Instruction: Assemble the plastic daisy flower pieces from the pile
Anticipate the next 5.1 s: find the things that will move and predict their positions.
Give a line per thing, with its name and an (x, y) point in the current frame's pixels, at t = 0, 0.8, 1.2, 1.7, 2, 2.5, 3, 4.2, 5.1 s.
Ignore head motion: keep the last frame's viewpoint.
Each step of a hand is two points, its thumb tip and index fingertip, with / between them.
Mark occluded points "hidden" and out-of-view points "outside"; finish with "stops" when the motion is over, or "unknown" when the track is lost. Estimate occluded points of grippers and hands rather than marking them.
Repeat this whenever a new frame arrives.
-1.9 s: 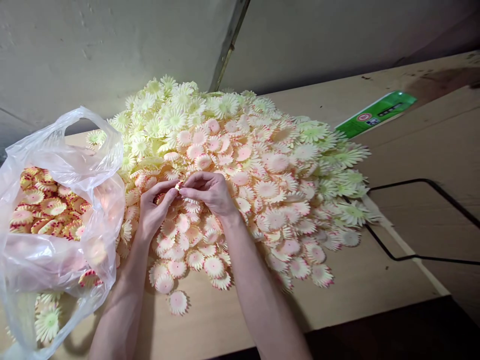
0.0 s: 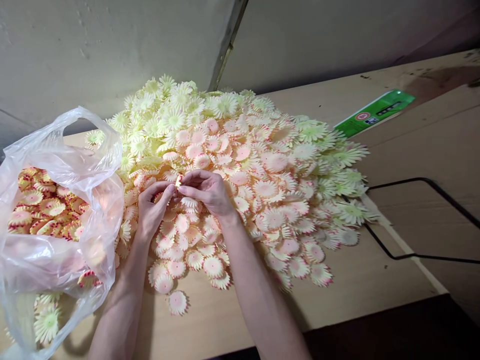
stack of pink-tipped daisy petal pieces: (178, 182) (178, 183) (178, 183) (178, 185) (178, 186) (177, 184) (182, 182) (187, 178) (178, 185)
right hand: (179, 192)/(182, 183) (181, 189)/(184, 182) (181, 188)/(185, 182) (179, 192)/(184, 184) (180, 190)/(183, 183) (178, 190)/(183, 182) (192, 176)/(200, 171) (192, 179)/(199, 172) (179, 192)/(181, 182)

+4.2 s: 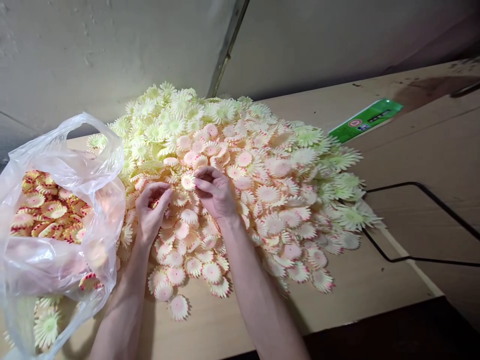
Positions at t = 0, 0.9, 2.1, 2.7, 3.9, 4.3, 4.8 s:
stack of pink-tipped daisy petal pieces: (187, 181) (178, 188) stops
left hand: (173, 191)/(168, 189) (177, 191)/(175, 192) (177, 191)/(178, 194) stops
right hand: (193, 182)/(199, 175) (179, 195)/(182, 185) stops

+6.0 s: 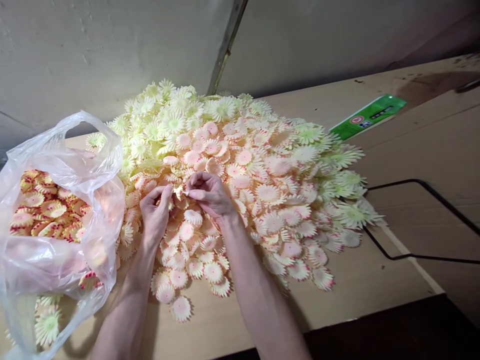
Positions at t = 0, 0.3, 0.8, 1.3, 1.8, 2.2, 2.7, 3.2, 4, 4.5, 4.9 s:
stack of pink-tipped daisy petal pieces: (179, 190) (179, 189) (179, 186) (172, 186) (175, 191) (176, 193) (176, 185) (172, 182) (169, 187) (147, 189) (163, 183)
left hand: (170, 185)/(172, 196) (172, 187)/(174, 194) (173, 189)/(176, 192) (164, 183)/(170, 187) (166, 184)/(168, 195) (168, 186)/(168, 199) (164, 184)/(166, 190) (167, 186)/(168, 188) (164, 184)/(165, 193) (150, 179)/(150, 188) (165, 184)/(161, 184)
right hand: (186, 195)/(192, 186) (179, 190)/(182, 189) (176, 193)/(180, 194) (181, 192)/(185, 197) (192, 196)/(198, 202) (198, 198)/(203, 202) (184, 187)/(186, 194) (169, 191)/(180, 199) (172, 190)/(174, 200) (181, 189)/(190, 202) (192, 173)/(193, 191)

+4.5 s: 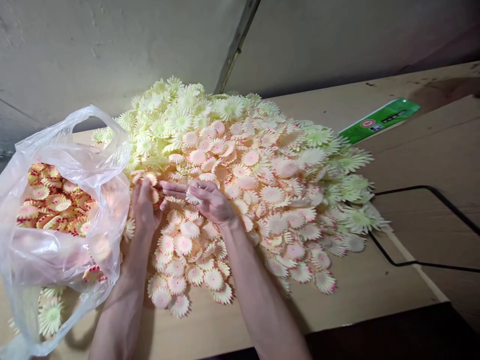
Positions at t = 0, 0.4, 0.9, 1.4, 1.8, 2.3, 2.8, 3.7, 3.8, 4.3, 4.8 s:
stack of pink-tipped daisy petal pieces: (151, 186) (167, 180) (177, 184) stops
left hand: (155, 176)/(154, 185) (170, 181)/(166, 181) (171, 181)/(176, 182) (178, 186)/(176, 183) (178, 186)/(177, 183) (179, 186)/(177, 183) (179, 186)/(177, 183) (176, 184)/(177, 186) (176, 183)/(177, 186) (175, 183)/(178, 186) (179, 186)/(180, 186)
right hand: (187, 187)/(194, 200) (197, 171)/(197, 189) (174, 193)/(174, 190) (179, 188)/(176, 192) (181, 187)/(178, 190) (182, 188)/(178, 189) (181, 188)/(178, 190) stops

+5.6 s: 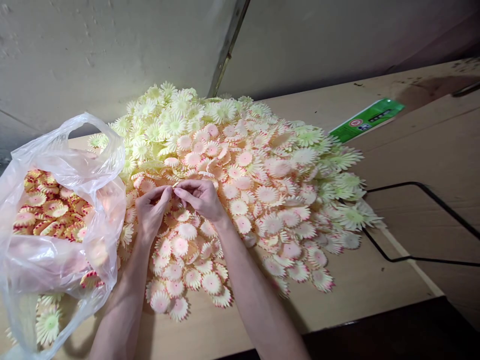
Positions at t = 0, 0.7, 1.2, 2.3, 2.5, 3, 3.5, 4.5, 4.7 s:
stack of pink-tipped daisy petal pieces: (174, 186) (174, 186) (174, 187) (174, 188) (173, 191) (175, 190) (174, 189) (147, 196) (165, 186)
left hand: (171, 187)/(173, 187) (171, 187)/(172, 187) (171, 187)/(172, 188) (168, 188)/(171, 193) (166, 189)/(168, 194) (166, 184)/(167, 194) (163, 185)/(163, 195) (148, 180)/(150, 187) (155, 181)/(156, 188)
right hand: (174, 191)/(173, 195) (173, 191)/(171, 194) (173, 193)/(172, 194) (175, 193)/(176, 197) (177, 194)/(179, 198) (192, 194)/(193, 196) (191, 192)/(191, 194) (188, 189)/(199, 198) (187, 185)/(191, 194)

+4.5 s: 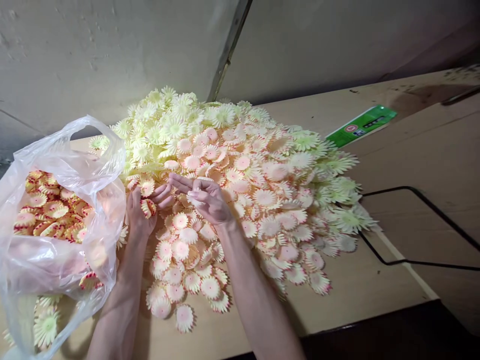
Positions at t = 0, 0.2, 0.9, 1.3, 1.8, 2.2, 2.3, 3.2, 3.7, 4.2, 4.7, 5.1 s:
stack of pink-tipped daisy petal pieces: (148, 197) (166, 188) (171, 187) (176, 185) stops
left hand: (148, 181)/(151, 189) (156, 182)/(157, 190) (165, 184)/(166, 190) (171, 189)/(174, 188) stops
right hand: (188, 191)/(198, 200) (187, 187)/(191, 196) (178, 189)/(183, 199) (176, 190)/(175, 194) (174, 192)/(176, 200) (175, 192)/(175, 199) (175, 193)/(174, 197) (174, 194)/(174, 196) (175, 191)/(177, 200) (175, 193)/(174, 198) stops

